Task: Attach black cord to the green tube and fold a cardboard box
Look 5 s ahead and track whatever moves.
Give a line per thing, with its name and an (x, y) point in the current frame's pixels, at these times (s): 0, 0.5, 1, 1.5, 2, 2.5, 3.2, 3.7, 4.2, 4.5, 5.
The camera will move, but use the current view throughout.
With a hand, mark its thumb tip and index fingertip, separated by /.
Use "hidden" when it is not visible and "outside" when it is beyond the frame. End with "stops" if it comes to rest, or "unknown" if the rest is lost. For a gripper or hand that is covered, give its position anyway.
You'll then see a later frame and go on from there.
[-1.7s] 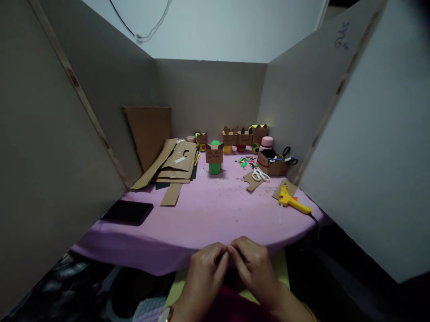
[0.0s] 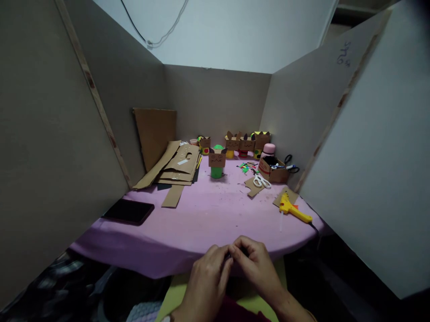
black cord: (229, 255) (228, 253) (231, 258) (230, 256) (229, 258) (228, 256) (223, 249) (223, 249) (225, 280) (228, 278) (225, 265)
left hand: (228, 262)/(237, 258) (226, 254)/(233, 265) (235, 260)/(237, 274) (236, 261)/(233, 269) (228, 258)/(230, 262) (229, 256)/(226, 262) (225, 249)/(221, 259) (224, 249)/(223, 260) (233, 284)/(236, 300) (230, 282)/(230, 295) (224, 266)/(226, 268)
right hand: (230, 246)/(234, 260) (231, 244)/(232, 256) (232, 254)/(232, 256) (231, 249)/(234, 258) (231, 248)/(233, 255) (231, 248)/(234, 254) (227, 265)/(225, 257) (231, 265)/(231, 273) (226, 283)/(226, 283) (225, 268)/(228, 272) (226, 270)/(226, 280)

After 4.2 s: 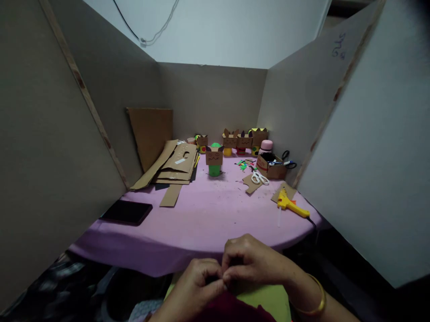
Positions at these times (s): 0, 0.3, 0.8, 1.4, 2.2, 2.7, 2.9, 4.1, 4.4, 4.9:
black cord: (222, 276) (225, 275) (223, 262) (220, 260) (222, 263) (223, 260) (223, 259) (226, 263) (225, 266) (224, 269)
left hand: (230, 280)/(233, 296) (227, 278)/(227, 291) (221, 263)/(223, 264) (222, 259)/(219, 269) (225, 262)/(223, 271) (225, 261)/(225, 270) (225, 261)/(226, 266) (227, 264)/(228, 272) (222, 271)/(226, 270) (224, 269)/(227, 271)
right hand: (223, 279)/(223, 279) (222, 265)/(225, 269) (223, 267)/(224, 276) (222, 273)/(222, 278) (228, 269)/(225, 272) (227, 266)/(223, 261) (227, 265)/(224, 261) (226, 254)/(229, 265) (226, 258)/(230, 265) (223, 263)/(225, 270)

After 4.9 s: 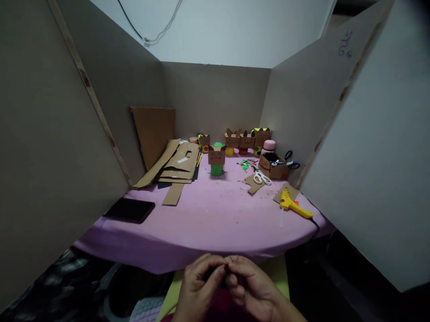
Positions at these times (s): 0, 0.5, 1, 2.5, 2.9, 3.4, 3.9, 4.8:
black cord: (226, 267) (220, 257) (224, 262) (227, 259) (228, 259) (228, 262) stops
left hand: (226, 268)/(229, 270) (220, 254)/(218, 259) (224, 260)/(225, 265) (228, 258)/(224, 263) (229, 259)/(228, 263) (230, 261)/(228, 266) (229, 261)/(228, 265) (227, 264)/(229, 265)
right hand: (225, 262)/(227, 269) (230, 260)/(230, 268) (226, 258)/(230, 270) (231, 262)/(229, 269) (233, 256)/(231, 264) (230, 258)/(228, 263) stops

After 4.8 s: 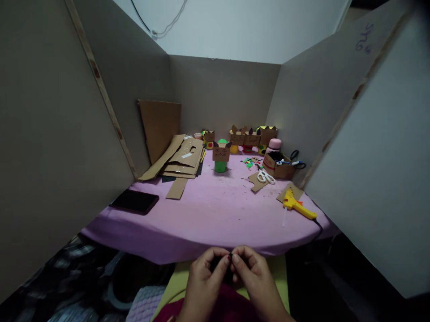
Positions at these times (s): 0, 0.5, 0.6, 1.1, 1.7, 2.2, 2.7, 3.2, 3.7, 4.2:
black cord: (230, 258) (230, 257) (230, 257) (229, 257) (227, 255) (228, 257) (227, 253) (228, 253) (225, 249) (225, 248)
left hand: (229, 258)/(231, 259) (232, 256)/(230, 260) (231, 256)/(229, 261) (230, 252)/(229, 264) (230, 252)/(226, 256) (228, 254)/(226, 255) (225, 250)/(223, 251) (229, 252)/(228, 262) (225, 245)/(223, 250) (226, 246)/(224, 250)
right hand: (231, 253)/(230, 263) (233, 256)/(230, 260) (234, 259)/(232, 253) (239, 263)/(230, 259) (231, 273)/(235, 257) (231, 273)/(222, 270) (234, 260)/(231, 251) (231, 246)/(232, 257) (223, 259)/(222, 268) (224, 257)/(228, 269)

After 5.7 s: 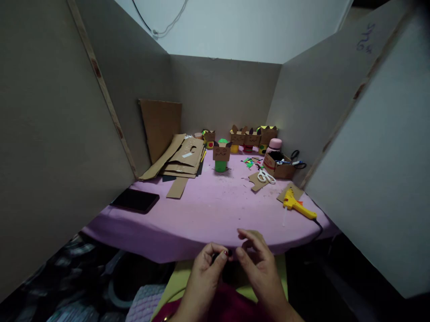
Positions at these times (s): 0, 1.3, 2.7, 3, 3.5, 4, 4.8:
black cord: (230, 255) (230, 251) (228, 254) (230, 256) (236, 265) (229, 255) (232, 259)
left hand: (229, 252)/(227, 256) (233, 255)/(239, 252) (228, 253)/(224, 263) (228, 252)/(227, 266) (237, 265)/(235, 259) (232, 257)/(230, 257) (235, 258)/(231, 264)
right hand: (236, 249)/(237, 234) (231, 259)/(226, 266) (235, 270)/(240, 290) (239, 260)/(238, 278) (240, 258)/(237, 273) (241, 265)/(242, 285) (248, 260)/(249, 278)

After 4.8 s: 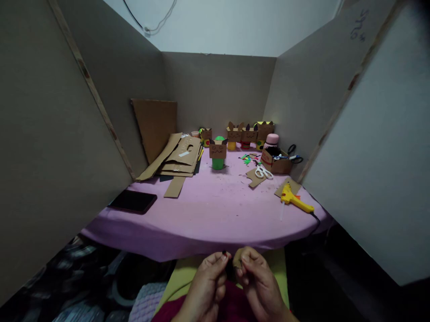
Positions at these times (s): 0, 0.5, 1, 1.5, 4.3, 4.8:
black cord: (228, 256) (234, 258) (232, 259) (233, 256) (220, 245) hidden
left hand: (230, 255)/(227, 260) (232, 264)/(239, 263) (233, 256)/(232, 270) (233, 257)/(233, 262) unknown
right hand: (242, 256)/(245, 273) (229, 264)/(231, 253) (236, 254)/(235, 265) (237, 254)/(232, 256) (220, 267)/(216, 255) unknown

